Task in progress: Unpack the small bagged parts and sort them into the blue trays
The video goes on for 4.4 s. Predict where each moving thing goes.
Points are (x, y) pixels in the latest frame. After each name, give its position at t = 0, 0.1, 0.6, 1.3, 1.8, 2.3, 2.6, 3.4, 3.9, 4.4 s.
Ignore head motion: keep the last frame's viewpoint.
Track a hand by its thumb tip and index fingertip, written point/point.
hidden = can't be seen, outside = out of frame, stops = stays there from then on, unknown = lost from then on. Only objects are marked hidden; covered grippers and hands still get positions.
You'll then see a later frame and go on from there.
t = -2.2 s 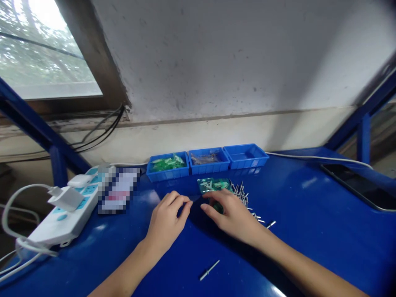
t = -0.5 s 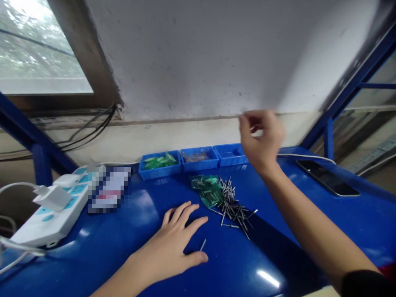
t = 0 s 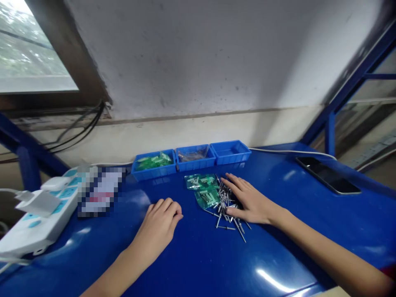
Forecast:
green bag of parts: (207, 198) (208, 198) (194, 217) stops
green bag of parts: (207, 181) (208, 181) (196, 199) (195, 196) (195, 196) (195, 196) (195, 196) (195, 196) (195, 196) hidden
pile of metal pins: (230, 207) (231, 211) (219, 228) (211, 215) stops
metal pin: (184, 235) (183, 232) (178, 217) (178, 211) (178, 212) (171, 210) (169, 218) (220, 149) hidden hidden
metal pin: hidden hidden (182, 225) (182, 225) (182, 225) (182, 225) (182, 225) (182, 225) (179, 225) (186, 201)
left hand: (180, 213)/(180, 217) (180, 211)/(180, 216) (170, 212)/(169, 219) (173, 208)/(168, 221) (173, 208)/(167, 220) (167, 201)/(164, 216) (169, 203)/(167, 219) (182, 224)/(182, 222) (169, 220)/(168, 227) (178, 215)/(180, 217)
right hand: (227, 214)/(220, 180) (220, 208)/(215, 178) (201, 214)/(196, 190) (204, 244)/(197, 233) unknown

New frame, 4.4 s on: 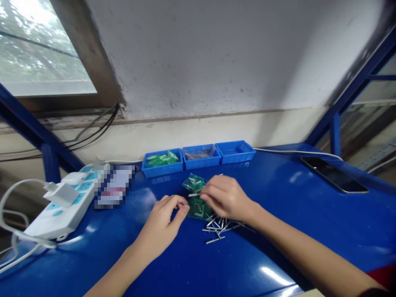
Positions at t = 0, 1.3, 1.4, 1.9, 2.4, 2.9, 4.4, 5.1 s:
green bag of parts: (199, 210) (187, 200) (186, 204) (200, 201) (157, 164) (162, 161) hidden hidden
green bag of parts: hidden hidden hidden hidden hidden hidden (201, 189) (192, 200)
left hand: (187, 208)/(188, 210) (181, 200)/(189, 209) (176, 194)/(186, 200) (191, 215)/(197, 202) (157, 167)/(156, 163) (155, 165)/(158, 164) (177, 186)/(183, 186) (184, 198)/(194, 194)
right hand: (205, 193)/(205, 195) (203, 205)/(191, 200) (206, 206)/(190, 200) (203, 197)/(196, 199) (200, 214)/(189, 203) (203, 208)/(196, 197) (216, 195)/(207, 197) (207, 203)/(192, 196)

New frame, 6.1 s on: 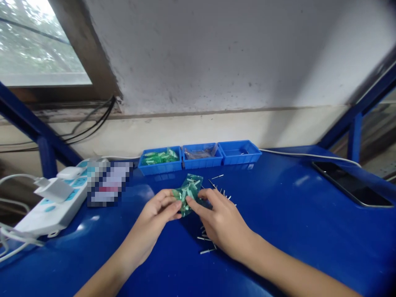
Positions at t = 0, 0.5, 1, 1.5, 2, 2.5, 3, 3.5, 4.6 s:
green bag of parts: (184, 200) (142, 155) (157, 158) hidden hidden hidden hidden hidden hidden
green bag of parts: (193, 182) (193, 182) (193, 182) (193, 182) (189, 183) (198, 194) (188, 187) (171, 155) hidden
left hand: (181, 201)/(183, 197) (145, 153)/(146, 152) (157, 166)/(164, 163) (183, 184)/(183, 172) (186, 185)/(183, 179) (193, 206)/(203, 205) (185, 189)/(187, 188) (168, 156)/(174, 155) (197, 196)/(196, 198)
right hand: (205, 212)/(187, 199) (200, 218)/(190, 201) (199, 214)/(193, 195) (201, 206)/(197, 195) (198, 209)/(195, 201) (209, 191)/(210, 196) (204, 205)/(199, 204) (201, 211)/(198, 201) (208, 197)/(204, 191)

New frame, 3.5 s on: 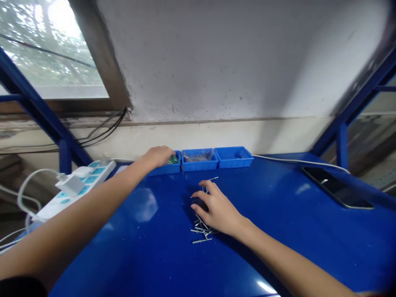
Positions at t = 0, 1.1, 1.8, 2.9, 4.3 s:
clear bag of metal parts: (199, 203) (199, 203) (199, 203) (197, 198) (199, 139)
left hand: (169, 158)/(175, 157) (193, 193)/(193, 196) (194, 191)/(195, 196) (193, 208)/(203, 211) (198, 147)/(196, 142)
right hand: (196, 205)/(194, 197) (203, 194)/(199, 189) (206, 192)/(205, 194) (203, 189)/(203, 199) (216, 187)/(208, 176)

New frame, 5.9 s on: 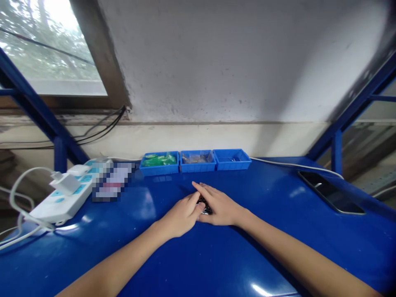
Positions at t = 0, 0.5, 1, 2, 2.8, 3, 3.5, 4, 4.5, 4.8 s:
pile of metal pins: (205, 206) (200, 207) (198, 203) (197, 212) stops
metal pin: hidden hidden hidden (197, 194) (197, 198) (205, 195) hidden hidden hidden hidden
left hand: (205, 203)/(208, 194) (193, 201)/(201, 200) (190, 194)/(196, 193) (189, 194)/(190, 198) (191, 198)/(193, 202) (188, 199)/(193, 202) (179, 199)/(179, 203) (194, 208)/(196, 210) (190, 202)/(192, 205) (188, 201)/(190, 208)
right hand: (198, 220)/(194, 183) (198, 219)/(194, 187) (202, 205)/(198, 192) (204, 201)/(202, 196) (204, 200)/(204, 201) (208, 202)/(206, 200) (225, 177)/(226, 173) (199, 219)/(200, 215) (204, 207)/(204, 208) (205, 208)/(203, 205)

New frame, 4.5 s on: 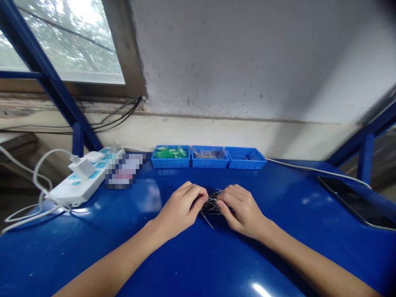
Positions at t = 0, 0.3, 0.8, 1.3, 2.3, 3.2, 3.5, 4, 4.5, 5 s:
left hand: (204, 197)/(206, 200) (202, 195)/(203, 203) (195, 197)/(196, 199) (207, 197)/(205, 207) (198, 202)/(198, 204) (205, 198)/(205, 198) (203, 194)/(203, 200) (199, 202)/(197, 206) (200, 195)/(201, 201) (202, 194)/(201, 200)
right hand: (219, 203)/(218, 204) (219, 204)/(218, 201) (245, 173)/(247, 167) (211, 203)/(211, 202) (260, 159)/(261, 158) (216, 197)/(215, 200) (216, 202)/(215, 199) (236, 175)/(236, 170) (214, 202)/(212, 199) (214, 202)/(213, 198)

